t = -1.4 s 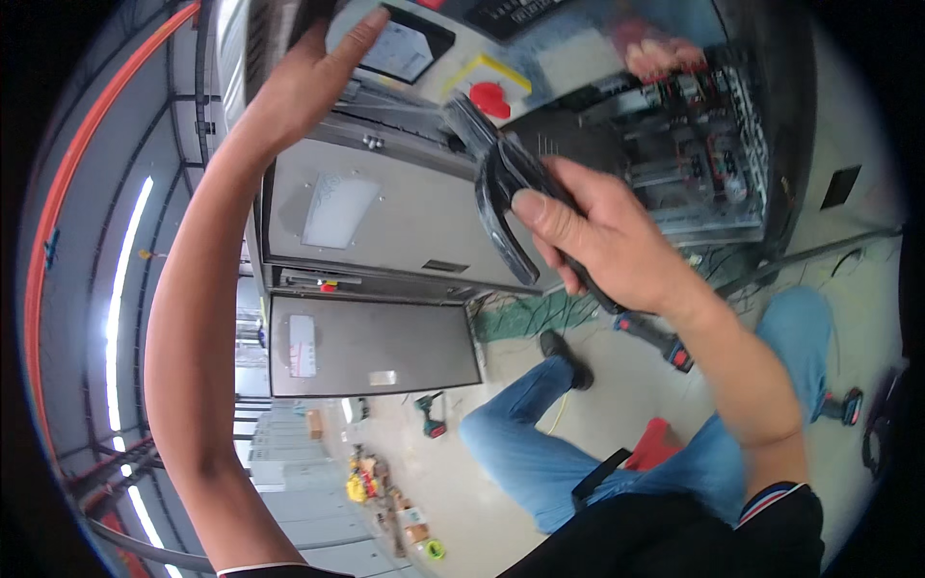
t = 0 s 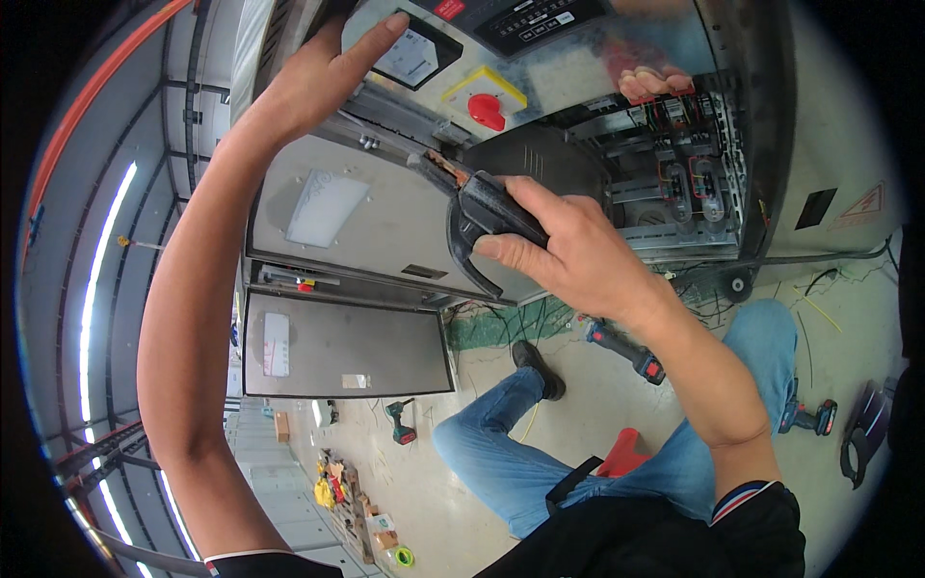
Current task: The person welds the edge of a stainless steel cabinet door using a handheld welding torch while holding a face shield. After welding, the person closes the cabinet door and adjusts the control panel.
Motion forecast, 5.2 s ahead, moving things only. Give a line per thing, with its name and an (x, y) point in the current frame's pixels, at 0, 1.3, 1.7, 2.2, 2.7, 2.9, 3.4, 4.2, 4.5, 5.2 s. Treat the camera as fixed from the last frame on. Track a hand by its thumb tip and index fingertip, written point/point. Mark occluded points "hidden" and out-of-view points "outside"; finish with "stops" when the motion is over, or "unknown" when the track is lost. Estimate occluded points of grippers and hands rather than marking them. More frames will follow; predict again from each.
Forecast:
black welding electrode holder: (494, 214) (489, 262) (486, 238) (481, 237) (480, 226) (484, 247) (480, 236) (469, 243) (485, 237) (479, 232)
left hand: (396, 35)/(343, 13) (399, 26)/(354, 16) (390, 32)/(341, 21) (402, 24)/(362, 4) (385, 42)/(349, 10) (384, 30)/(336, 13) (391, 34)/(340, 21) (360, 42)/(361, 17) (392, 29)/outside (393, 31)/(353, 12)
right hand: (485, 244)/(507, 209) (478, 298)/(485, 229) (473, 274)/(489, 203) (466, 270)/(479, 201) (470, 253)/(474, 220) (472, 276)/(486, 199) (467, 268)/(481, 206) (458, 284)/(468, 214) (474, 275)/(486, 197) (466, 266)/(477, 196)

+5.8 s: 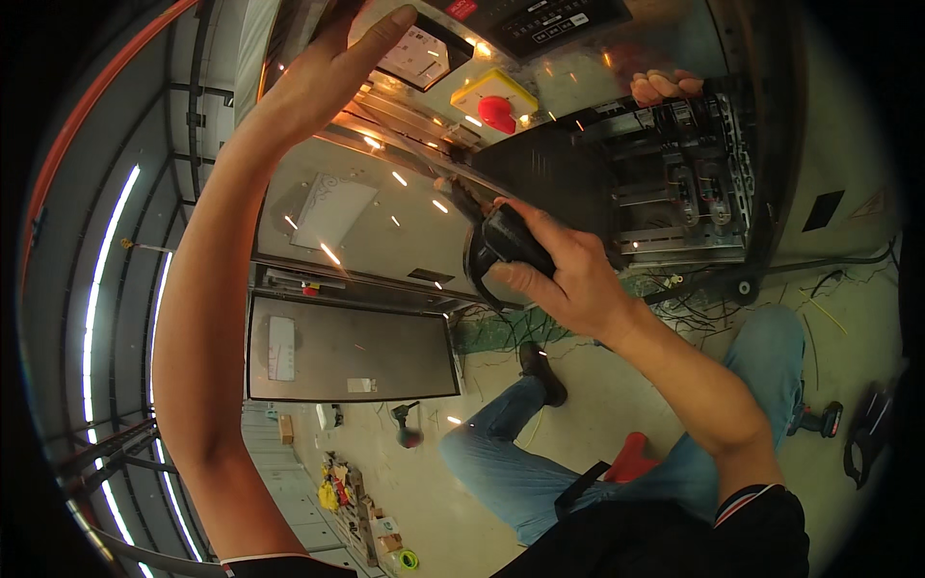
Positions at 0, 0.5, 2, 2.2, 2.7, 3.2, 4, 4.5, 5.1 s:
black welding electrode holder: (509, 243) (496, 240) (501, 245) (501, 240) (498, 240) (543, 270) (648, 352) (643, 345) (666, 422)
red plastic stool: (630, 460) (630, 460) (630, 460) (630, 460) (630, 460) (630, 460) (630, 460) (637, 448) (683, 495)
left hand: (421, 14)/outside (406, 15)/(378, 3) (403, 16)/outside (400, 16)/(377, 4) (398, 16)/(362, 19) (401, 16)/(369, 19) (634, 385)/(627, 349) (673, 467)/(675, 461) (709, 484)/(709, 455)
right hand: (497, 275)/(505, 203) (484, 275)/(492, 207) (490, 279)/(499, 209) (490, 276)/(498, 206) (487, 276)/(494, 210) (532, 307)/(539, 246) (633, 374)/(648, 349) (639, 367)/(658, 340) (657, 448)/(672, 414)

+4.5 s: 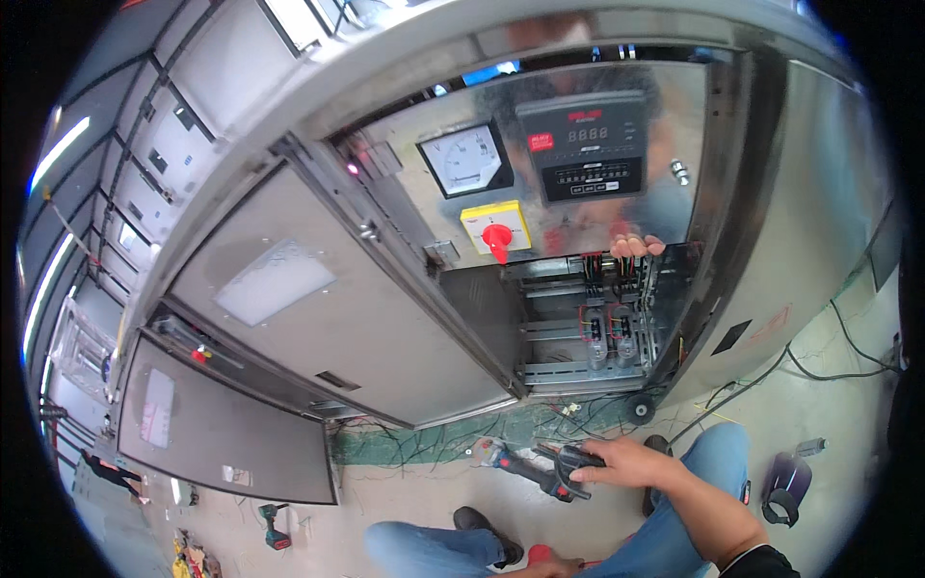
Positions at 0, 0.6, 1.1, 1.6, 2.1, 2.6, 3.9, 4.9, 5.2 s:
black welding electrode holder: (574, 461) (605, 520) (561, 537) (549, 510) (488, 508) (533, 550) (541, 473) (547, 444) (580, 416)
purple face shield: (786, 486) (786, 486) (786, 486) (788, 494) (829, 455) (485, 530) (397, 544) (302, 509) (282, 504)
red plastic stool: (543, 558) outside outside outside stops
left hand: (585, 568)/(584, 564) (629, 575)/(620, 553) (608, 544)/(607, 516) (578, 535)/(568, 515) (515, 516)/(505, 512) outside/(530, 530) (426, 558)/(445, 525) (287, 553)/(308, 536) (259, 550)/(280, 508)
right hand: (575, 479)/(583, 456) (603, 541)/(608, 514) (564, 562)/(583, 531) (757, 514)/(784, 488) (804, 498)/(808, 491) (594, 577)/(559, 571) (535, 491)/(544, 489) (554, 456)/(532, 458) (592, 409)/(572, 442)

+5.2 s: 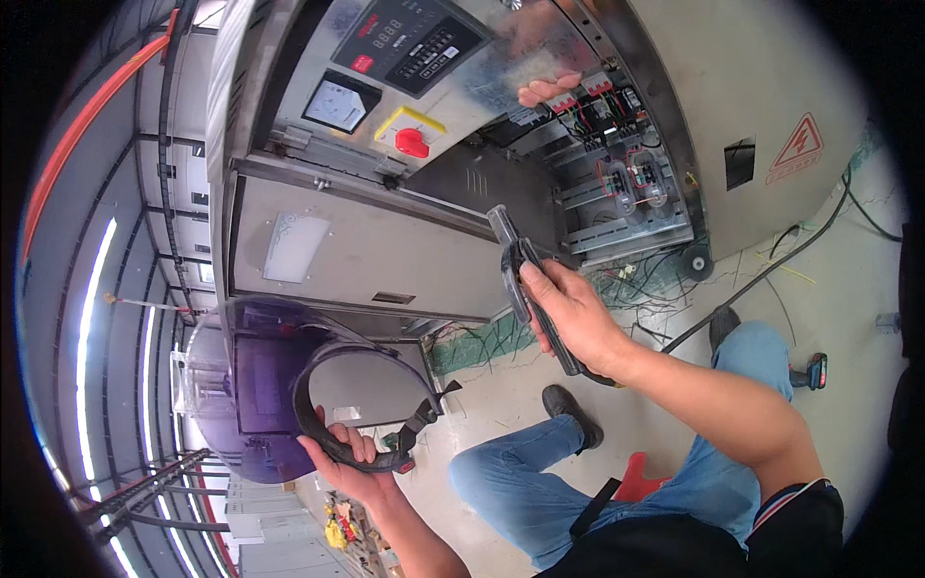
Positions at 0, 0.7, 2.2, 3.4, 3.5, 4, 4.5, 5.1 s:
black welding electrode holder: (525, 275) (515, 266) (523, 267) (505, 262) (503, 260) (506, 272) (506, 258) (507, 258)
purple face shield: (296, 394) (282, 345) (423, 308) (286, 350) (293, 341) (328, 312) (359, 295) (300, 334)
left hand: (300, 441)/(317, 407) (275, 406)/(295, 367) (385, 382)/(434, 352) (285, 403)/(318, 359) (288, 399)/(321, 357) (308, 383)/(348, 346) (327, 371)/(373, 332) (289, 388)/(324, 344)
right hand: (525, 266)/(534, 303) (515, 254)/(523, 293) (517, 305)/(507, 268) (502, 255)/(508, 284) (500, 254)/(508, 284) (496, 263)/(504, 270) (500, 263)/(499, 274) (504, 252)/(495, 270)

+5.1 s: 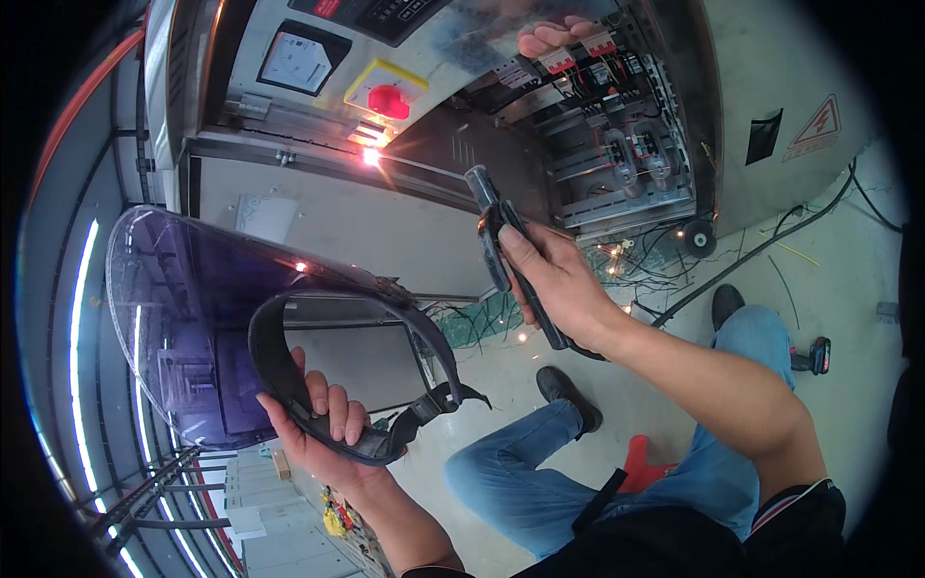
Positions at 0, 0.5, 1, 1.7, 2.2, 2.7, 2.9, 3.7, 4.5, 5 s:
purple face shield: (267, 335) (277, 322) (295, 300) (268, 325) (269, 325) (344, 265) (331, 270) (265, 323) (359, 258) (252, 339)
left hand: (260, 400)/(296, 346) (272, 390)/(312, 339) (279, 381)/(327, 329) (263, 385)/(303, 335) (265, 386)/(305, 336) (304, 357)/(358, 319) (295, 362)/(347, 321) (259, 388)/(299, 337) (312, 355)/(374, 315) (252, 393)/(288, 341)
right hand: (506, 229)/(493, 250) (497, 230)/(498, 264) (505, 237)/(493, 256) (504, 222)/(498, 259) (497, 229)/(500, 267) (495, 234)/(485, 251) (490, 244)/(487, 256) (497, 223)/(503, 266) (501, 230)/(486, 248) (500, 221)/(489, 249)

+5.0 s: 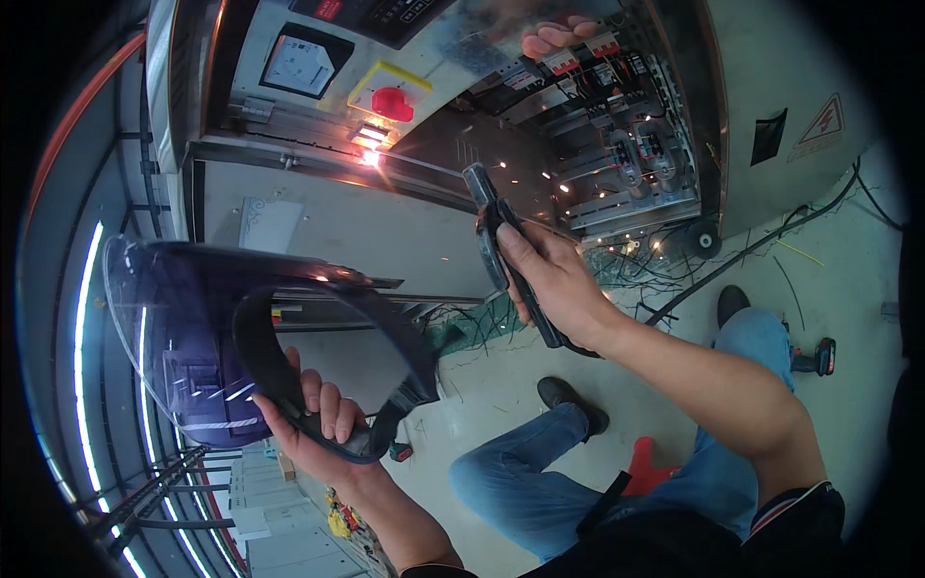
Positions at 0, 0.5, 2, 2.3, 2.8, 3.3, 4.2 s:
purple face shield: (256, 344) (274, 324) (279, 314) (346, 262) (252, 337) (268, 322) (255, 352)
left hand: (257, 398)/(293, 346) (269, 388)/(311, 337) (270, 381)/(310, 332) (309, 360)/(361, 318) (257, 392)/(293, 338) (265, 387)/(303, 334) (255, 401)/(289, 340)

